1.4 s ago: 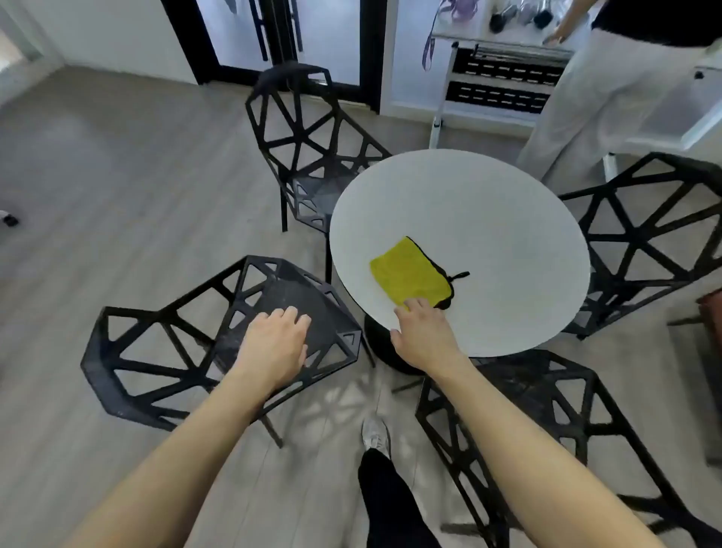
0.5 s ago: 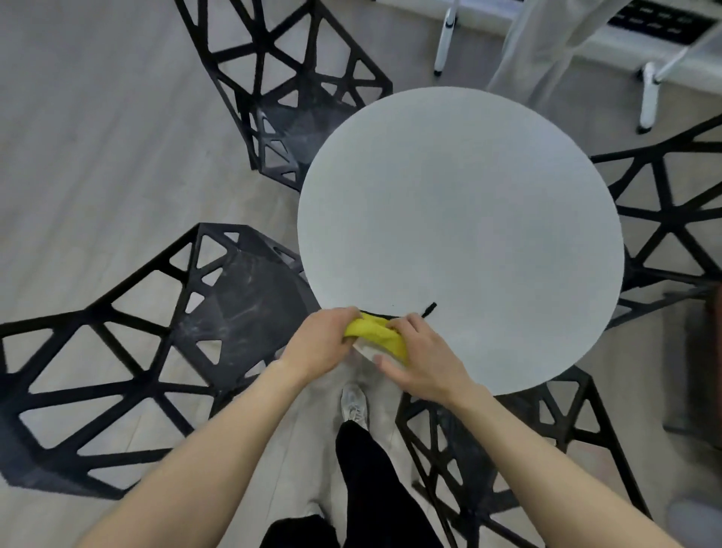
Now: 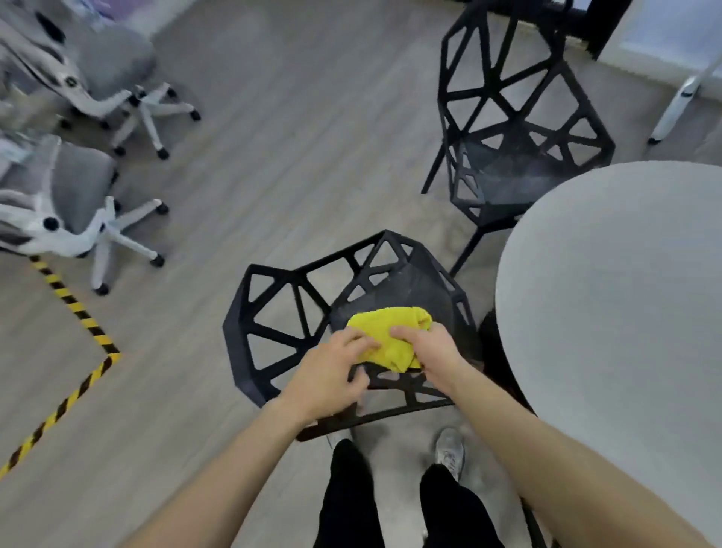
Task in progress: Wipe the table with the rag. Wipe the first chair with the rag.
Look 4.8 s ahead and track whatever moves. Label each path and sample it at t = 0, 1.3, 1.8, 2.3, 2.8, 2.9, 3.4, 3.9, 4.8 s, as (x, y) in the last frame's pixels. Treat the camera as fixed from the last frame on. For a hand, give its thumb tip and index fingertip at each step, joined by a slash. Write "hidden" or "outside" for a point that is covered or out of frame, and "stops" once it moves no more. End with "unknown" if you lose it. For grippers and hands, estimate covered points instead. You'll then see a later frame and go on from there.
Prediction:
yellow rag with black trim: (390, 336) (244, 264) (230, 308) (270, 282) (236, 281) (265, 280) (309, 323) (288, 334) (282, 348)
left hand: (364, 367)/(379, 342) (207, 309)/(228, 310) (208, 307)/(227, 310) (206, 294)/(232, 305) (210, 303)/(230, 309) (210, 302)/(229, 309) (220, 288)/(231, 315) (224, 287)/(235, 312) (224, 286)/(237, 306)
right hand: (386, 326)/(392, 326) (240, 278)/(244, 260) (231, 339)/(226, 313) (272, 282)/(274, 277) (244, 305)/(230, 285) (279, 297)/(267, 279) (317, 321)/(315, 309) (298, 360)/(285, 333) (301, 379)/(281, 351)

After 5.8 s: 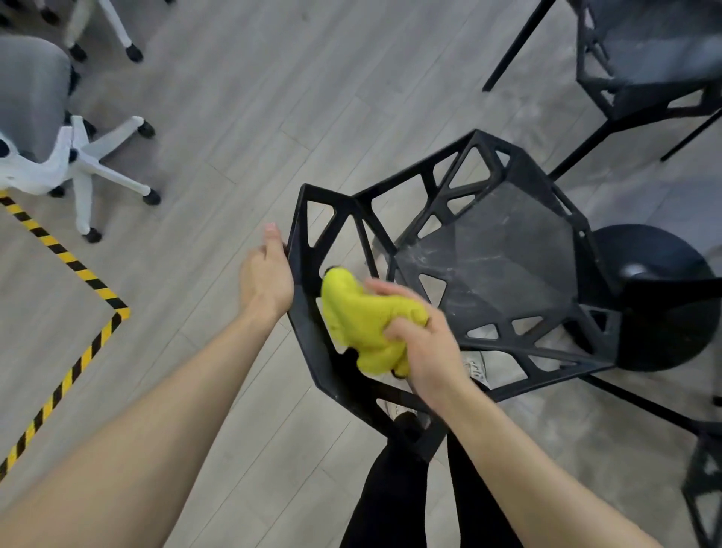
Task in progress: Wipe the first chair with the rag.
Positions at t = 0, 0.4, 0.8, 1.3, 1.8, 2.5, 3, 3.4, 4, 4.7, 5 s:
yellow rag with black trim: (367, 322) (314, 342) (311, 368) (320, 367) (354, 404) (486, 448) (462, 427) (472, 429) (449, 387) (418, 442) (378, 385)
left hand: (268, 224)/(295, 265) (242, 267)/(278, 277) (261, 268)/(303, 279) (285, 287)/(287, 263) (296, 303)/(279, 260) (297, 325)/(266, 302) (294, 346)/(269, 315) (298, 346)/(272, 316) (311, 344)/(276, 323) (303, 349)/(275, 321) (295, 352)/(271, 320)
right hand: (390, 335)/(364, 288) (333, 388)/(295, 343) (303, 390)/(307, 324) (301, 397)/(325, 331) (343, 438)/(355, 378) (467, 467)/(469, 408) (471, 434)/(444, 404) (479, 432)/(448, 409) (457, 381)/(430, 373) (432, 491)/(393, 435) (394, 409)/(360, 362)

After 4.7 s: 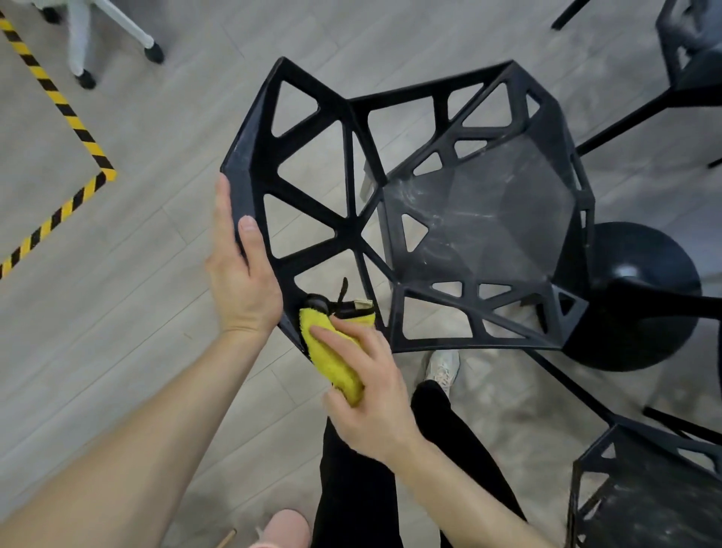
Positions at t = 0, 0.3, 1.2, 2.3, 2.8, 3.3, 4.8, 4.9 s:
yellow rag with black trim: (335, 346) (311, 282) (377, 273) (397, 140) (374, 94) (408, 75) (475, 125) (432, 90)
left hand: (242, 224)/(220, 188) (235, 226)/(216, 186) (200, 154)/(171, 97) (372, 153)/(376, 153) (309, 90)/(306, 108) (342, 65)/(351, 94) (353, 87)/(343, 77) (355, 94)/(338, 77)
right hand: (333, 391)/(312, 333) (319, 309)/(298, 255) (389, 277)/(391, 276) (421, 133)/(411, 99) (364, 88)/(377, 70) (394, 56)/(410, 56) (467, 119)/(488, 114) (425, 82)/(445, 69)

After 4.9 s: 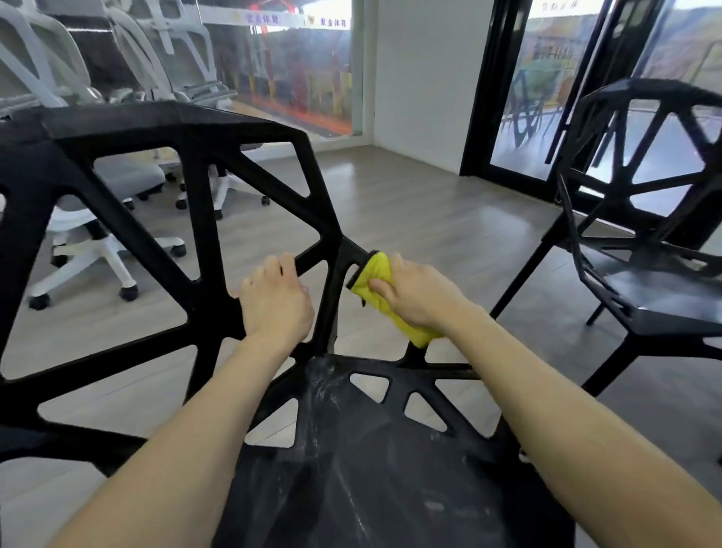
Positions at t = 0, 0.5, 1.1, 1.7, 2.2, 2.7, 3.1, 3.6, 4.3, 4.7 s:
yellow rag with black trim: (386, 294) (441, 336) (529, 432) (506, 321) (384, 337) (320, 335) (322, 350) (259, 319) (176, 349) (175, 270)
black geometric lattice chair: (310, 362) (310, 362) (310, 362) (310, 362) (310, 362) (310, 362) (269, 382) (266, 390) (264, 380) (259, 391)
left hand: (301, 289)/(286, 271) (347, 304)/(287, 251) (426, 328)/(420, 278) (382, 316)/(404, 278) (228, 333)/(231, 268) (219, 338)/(215, 279) (197, 331)/(183, 318) (169, 337)/(184, 320) (150, 348)/(136, 346) (161, 347)/(127, 348)
right hand: (377, 281)/(399, 277) (429, 322)/(456, 323) (509, 412)/(517, 410) (515, 318)/(512, 295) (378, 331)/(372, 329) (326, 309)/(317, 301) (321, 323)/(316, 313) (255, 302)/(247, 280) (177, 342)/(157, 311) (182, 271)/(166, 237)

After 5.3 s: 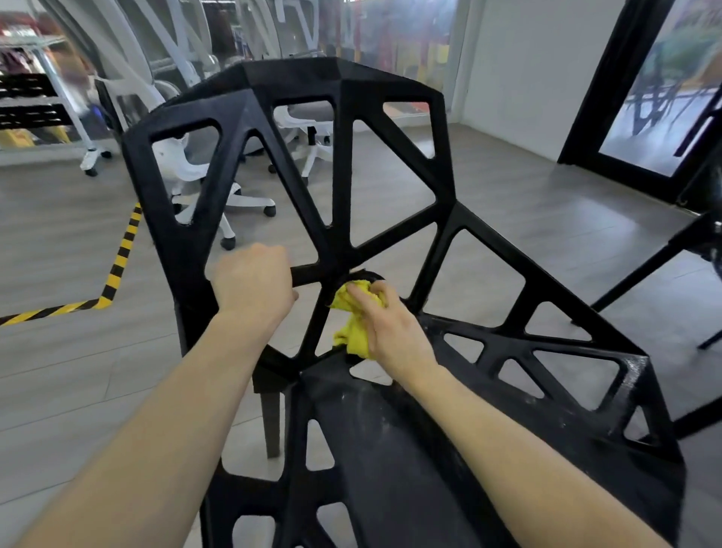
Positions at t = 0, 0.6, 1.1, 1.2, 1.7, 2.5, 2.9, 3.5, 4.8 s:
yellow rag with black trim: (354, 315) (403, 326) (410, 345) (419, 335) (398, 311) (403, 325) (391, 321) (383, 406) (328, 410)
black geometric lattice chair: (361, 345) (370, 343) (376, 322) (381, 330) (381, 330) (381, 330) (376, 323) (374, 304) (374, 304)
left hand: (293, 287)/(272, 282) (314, 279)/(274, 286) (330, 254)/(292, 254) (331, 264)/(309, 237) (403, 311)/(392, 288) (352, 349)/(347, 333) (330, 339)/(303, 351) (269, 343)/(256, 341) (241, 339)/(246, 289)
right hand: (367, 322)/(351, 287) (424, 300)/(401, 280) (417, 335)/(408, 317) (423, 320)/(417, 312) (409, 285)/(416, 297) (469, 311)/(446, 315) (388, 334)/(378, 307) (370, 429)/(355, 385) (310, 441)/(303, 386)

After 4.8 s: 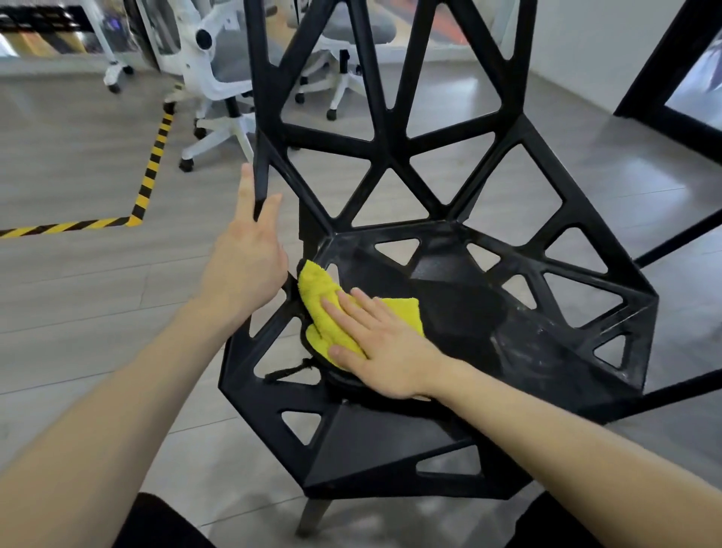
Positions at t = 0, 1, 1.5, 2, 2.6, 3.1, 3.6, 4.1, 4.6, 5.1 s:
yellow rag with black trim: (350, 322) (414, 246) (428, 228) (350, 243) (383, 139) (357, 210) (345, 241) (398, 242) (348, 254) (356, 235)
left hand: (271, 249)/(278, 200) (274, 247)/(284, 216) (271, 245)/(280, 219) (270, 247)/(280, 220) (273, 248)/(281, 222) (272, 248)/(281, 223) (269, 251)/(267, 188) (269, 249)/(266, 186) stops
right hand: (332, 346)/(327, 299) (394, 239)/(414, 240) (448, 237)/(437, 220) (351, 268)/(341, 244) (407, 167)/(401, 138) (370, 228)/(362, 209) (355, 234)/(334, 219) (392, 222)/(375, 213) (368, 270)/(355, 247) (364, 255)/(359, 226)

